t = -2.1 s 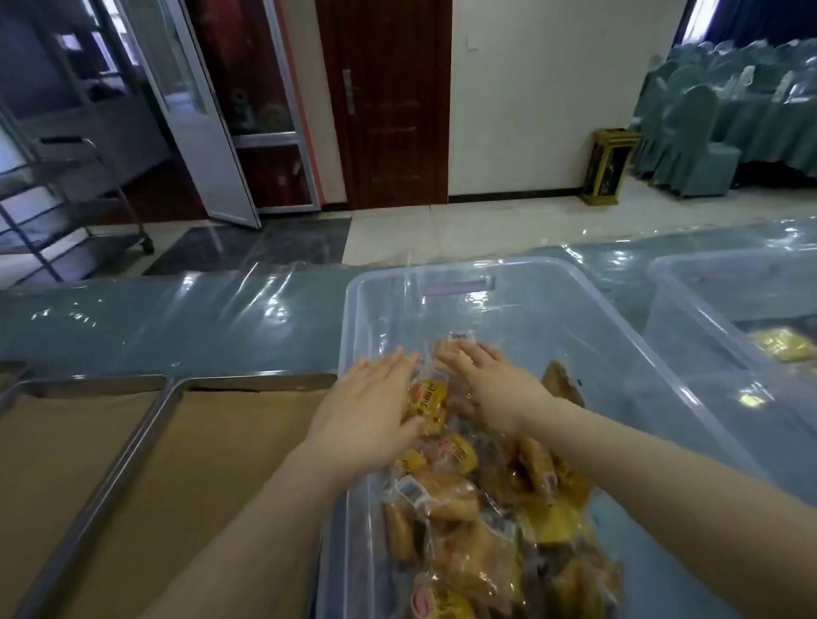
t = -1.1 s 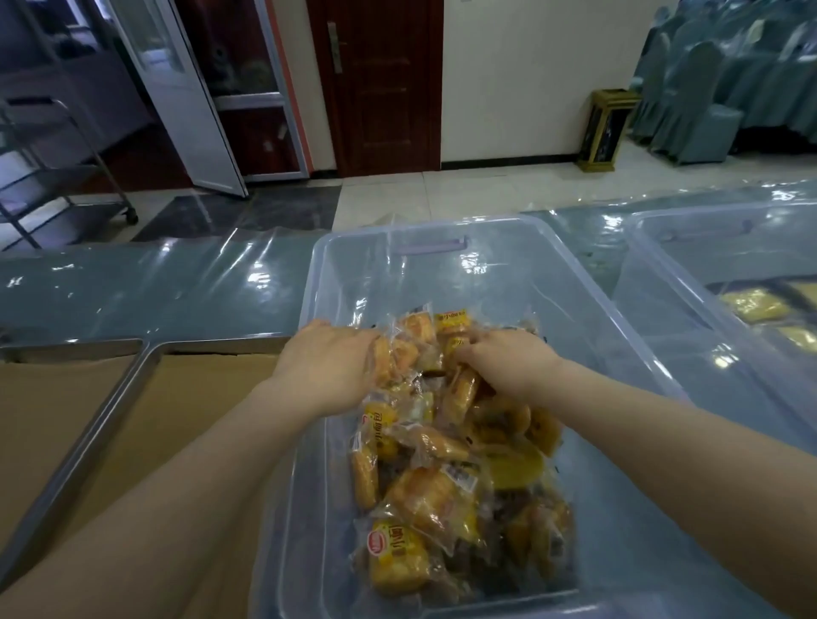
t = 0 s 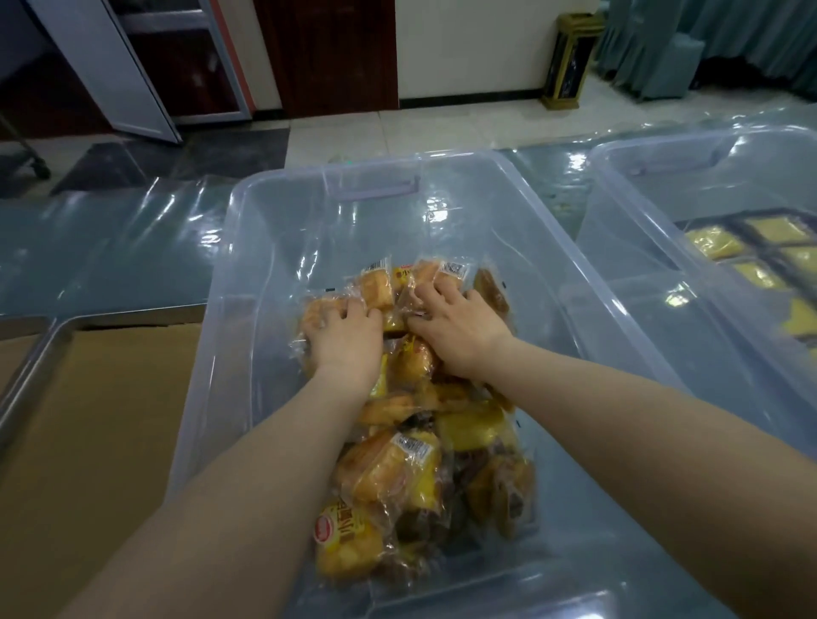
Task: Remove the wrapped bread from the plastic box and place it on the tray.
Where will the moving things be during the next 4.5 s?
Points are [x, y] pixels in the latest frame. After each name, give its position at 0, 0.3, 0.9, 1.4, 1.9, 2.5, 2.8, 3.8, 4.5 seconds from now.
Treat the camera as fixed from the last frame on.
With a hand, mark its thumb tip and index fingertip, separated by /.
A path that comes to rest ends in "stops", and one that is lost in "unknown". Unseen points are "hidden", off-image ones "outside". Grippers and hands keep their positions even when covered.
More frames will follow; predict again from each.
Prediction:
bunch of wrapped bread rolls: [342, 309] [340, 310] [320, 251] outside hidden outside outside outside hidden
bunch of wrapped bread rolls: [428, 291] [429, 294] [405, 293] outside hidden outside outside outside outside
left hand: [357, 338]/[366, 316] [357, 341]/[365, 309] [313, 255]/[332, 208] outside unknown
right hand: [435, 345]/[400, 310] [446, 349]/[407, 316] [441, 300]/[407, 266] outside unknown

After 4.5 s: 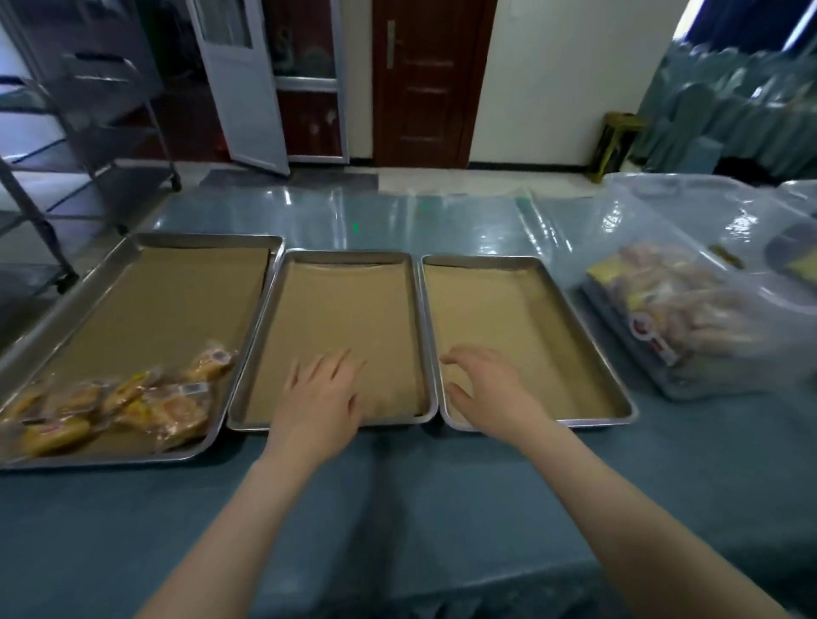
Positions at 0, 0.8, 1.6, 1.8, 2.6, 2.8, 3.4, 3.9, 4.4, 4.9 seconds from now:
wrapped bread roll with yellow label: hidden hidden [605, 292] [605, 292] [605, 292] [605, 292] [605, 292] [604, 294] [608, 260] [645, 218]
bunch of wrapped bread rolls: hidden hidden [683, 243] [683, 243] [692, 258] [713, 244] [694, 263] [685, 265] [701, 226] [728, 182]
left hand: [355, 397]/[360, 359] [632, 254]/[638, 230] [728, 253]/[710, 215] [715, 258]/[706, 219] [715, 259]/[698, 234] [713, 261]/[700, 229] [723, 300]/[678, 257] [667, 305]/[681, 265] [685, 261]/[694, 236] [739, 212]/[745, 180]
right hand: [446, 382]/[441, 355] [746, 247]/[740, 237] [700, 253]/[678, 224] [677, 277]/[642, 233] [698, 265]/[680, 253] [718, 250]/[699, 234] [700, 267]/[683, 256] [698, 279]/[678, 257] [720, 237]/[704, 220] [747, 195]/[742, 181]

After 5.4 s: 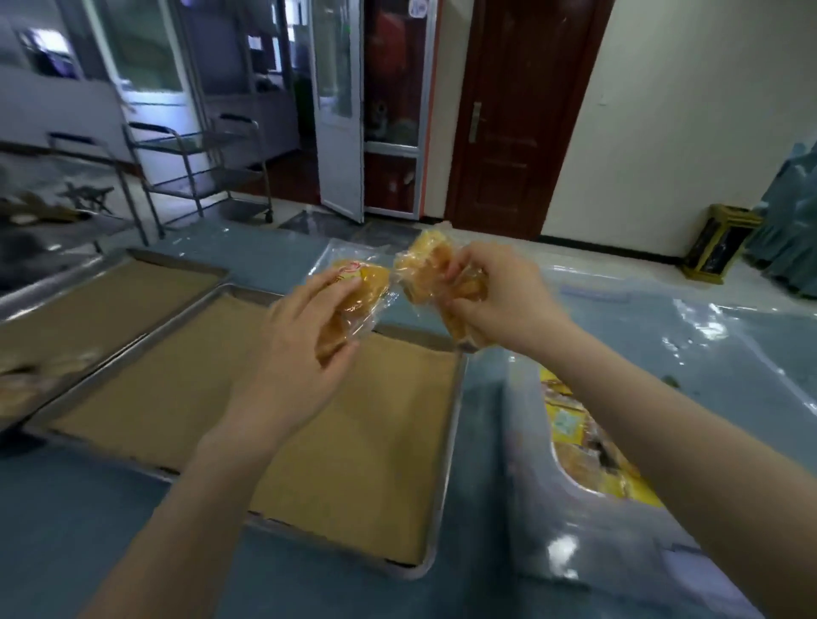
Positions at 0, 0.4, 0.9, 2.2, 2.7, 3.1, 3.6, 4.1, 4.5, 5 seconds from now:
wrapped bread roll with yellow label: [354, 301] [34, 364] outside [72, 393] [53, 368] [53, 368] hidden hidden hidden hidden
bunch of wrapped bread rolls: [440, 278] [60, 350] outside [54, 369] [58, 369] [58, 369] hidden hidden hidden hidden
bunch of wrapped bread rolls: [638, 448] [638, 448] [638, 448] [638, 448] [638, 448] [638, 448] [638, 448] [638, 448] [638, 448] [612, 445]
left hand: [360, 340]/[357, 274] outside outside outside outside [85, 437]/[121, 400] [304, 406]/[330, 371] [569, 422]/[595, 385] [624, 442]/[615, 386] [612, 442]/[599, 396]
right hand: [444, 303]/[446, 281] [47, 379]/[27, 357] outside outside/[1, 350] [12, 412]/[37, 392] [159, 461]/[175, 435] [413, 420]/[411, 393] [676, 409]/[663, 386] [635, 423]/[642, 408] [592, 470]/[598, 426]

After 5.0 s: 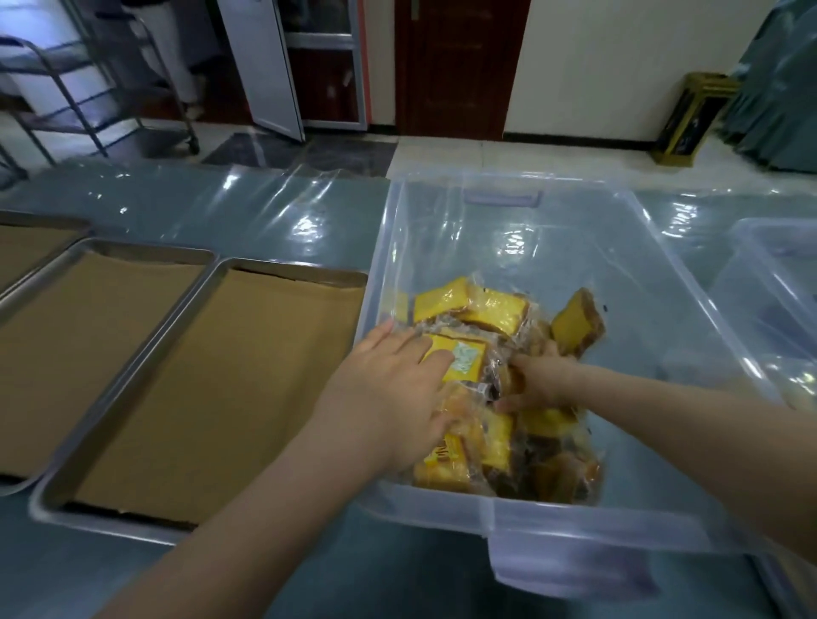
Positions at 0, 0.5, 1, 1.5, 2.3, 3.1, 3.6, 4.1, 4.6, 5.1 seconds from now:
bunch of wrapped bread rolls: [449, 437] [449, 437] [450, 441] [463, 407] [172, 240] outside outside outside outside outside
bunch of wrapped bread rolls: [517, 376] [527, 362] [523, 360] [528, 349] [247, 163] outside outside outside outside outside
left hand: [464, 401]/[461, 341] [455, 405]/[448, 361] [466, 453]/[475, 375] [456, 369]/[476, 361] [221, 193]/[220, 72] outside outside outside outside outside
right hand: [492, 408]/[509, 354] [540, 373]/[537, 367] [520, 376]/[512, 354] [522, 365]/[520, 350] [260, 206]/[249, 178] outside outside outside outside outside

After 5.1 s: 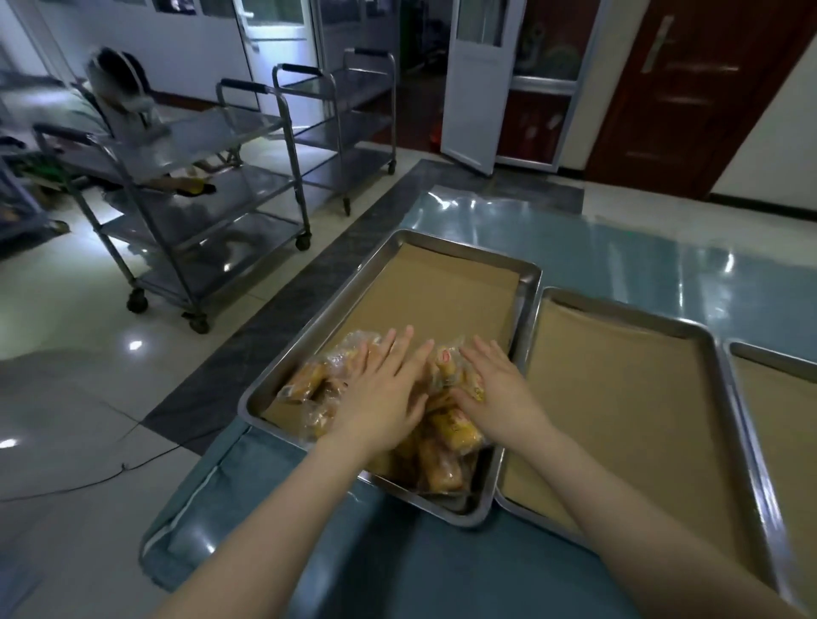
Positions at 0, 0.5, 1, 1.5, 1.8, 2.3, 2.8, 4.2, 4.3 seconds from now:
left hand: [425, 390]/[429, 334] [637, 459]/[655, 390] outside outside outside outside outside outside outside
right hand: [448, 385]/[461, 336] [689, 449]/[670, 398] outside outside outside outside outside outside outside

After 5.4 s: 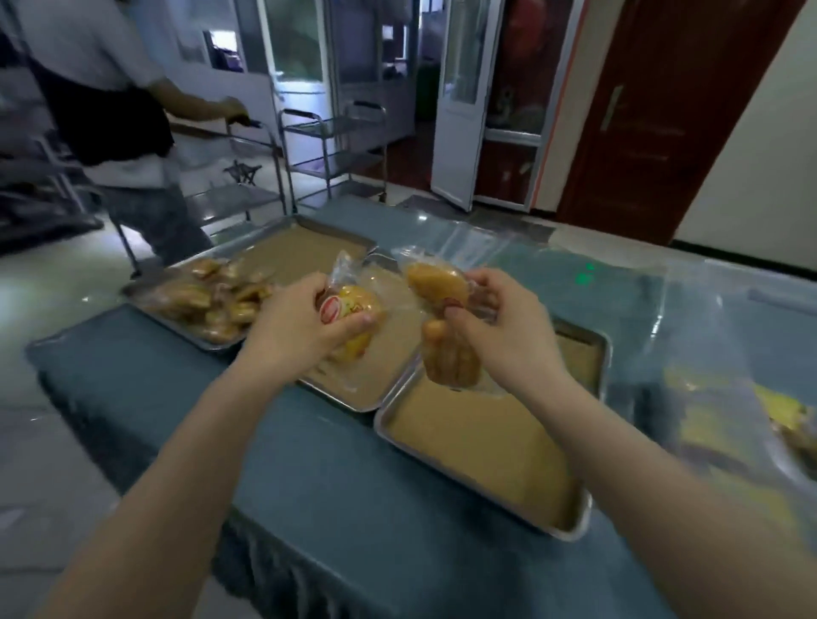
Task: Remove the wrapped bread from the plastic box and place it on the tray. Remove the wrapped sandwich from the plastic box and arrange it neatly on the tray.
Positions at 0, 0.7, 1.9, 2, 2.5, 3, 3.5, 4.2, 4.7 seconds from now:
wrapped bread roll with yellow label: [349, 316] [117, 318] [189, 248] [193, 247] [182, 247] hidden hidden hidden hidden
bunch of wrapped bread rolls: [446, 322] [229, 302] [227, 304] [232, 309] [228, 321] [228, 321] hidden hidden hidden
left hand: [377, 314]/[348, 309] [115, 301]/[112, 315] [213, 285]/[227, 272] [216, 287]/[233, 271] [231, 286]/[249, 259] [364, 320]/[386, 290] [539, 333]/[563, 306] [803, 399]/[767, 330] [803, 411]/[781, 334]
right hand: [444, 308]/[448, 281] [240, 300]/[240, 290] [220, 307]/[238, 282] [229, 304]/[248, 280] [249, 288]/[268, 270] [408, 341]/[417, 329] [656, 366]/[658, 344] outside [752, 556]/[701, 495]

